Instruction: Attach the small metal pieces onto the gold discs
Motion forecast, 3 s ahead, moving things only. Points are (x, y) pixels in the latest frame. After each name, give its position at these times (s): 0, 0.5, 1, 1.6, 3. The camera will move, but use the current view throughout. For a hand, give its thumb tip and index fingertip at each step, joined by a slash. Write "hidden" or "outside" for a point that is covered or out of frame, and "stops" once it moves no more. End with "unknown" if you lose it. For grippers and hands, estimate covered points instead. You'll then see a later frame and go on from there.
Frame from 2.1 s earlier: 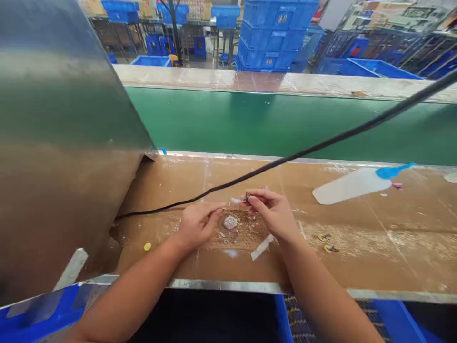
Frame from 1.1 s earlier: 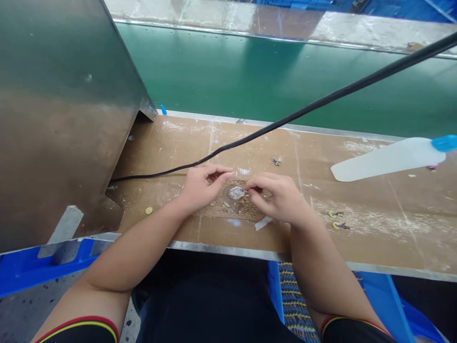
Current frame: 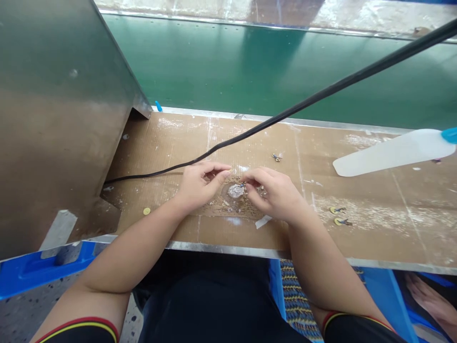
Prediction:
small metal piece: (243, 182) (240, 184) (242, 178) (245, 170) (236, 169)
left hand: (229, 172)/(230, 170) (229, 173)/(230, 169) (231, 171)/(231, 168) (231, 163)/(222, 165) (231, 171)/(231, 166)
right hand: (251, 185)/(243, 184) (246, 185)/(236, 183) (245, 184)/(234, 182) (252, 169)/(246, 169) (239, 173)/(237, 172)

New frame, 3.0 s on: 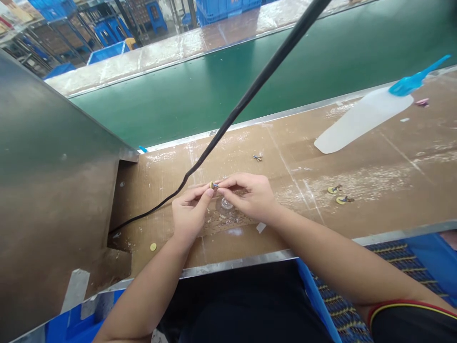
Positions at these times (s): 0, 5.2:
small metal piece: (216, 187) (379, 192)
gold disc: (211, 185) (370, 194)
small metal piece: (258, 157) (234, 179)
left hand: (213, 190)/(212, 185) (151, 291)/(154, 285)
right hand: (219, 190)/(218, 189) (242, 179)/(235, 179)

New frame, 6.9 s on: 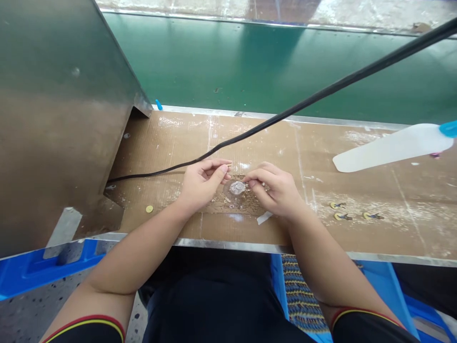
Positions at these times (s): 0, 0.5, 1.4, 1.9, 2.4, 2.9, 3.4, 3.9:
small metal piece: (243, 182) (241, 182) (241, 183) (241, 183) (238, 184) (238, 184) (242, 174) (239, 174)

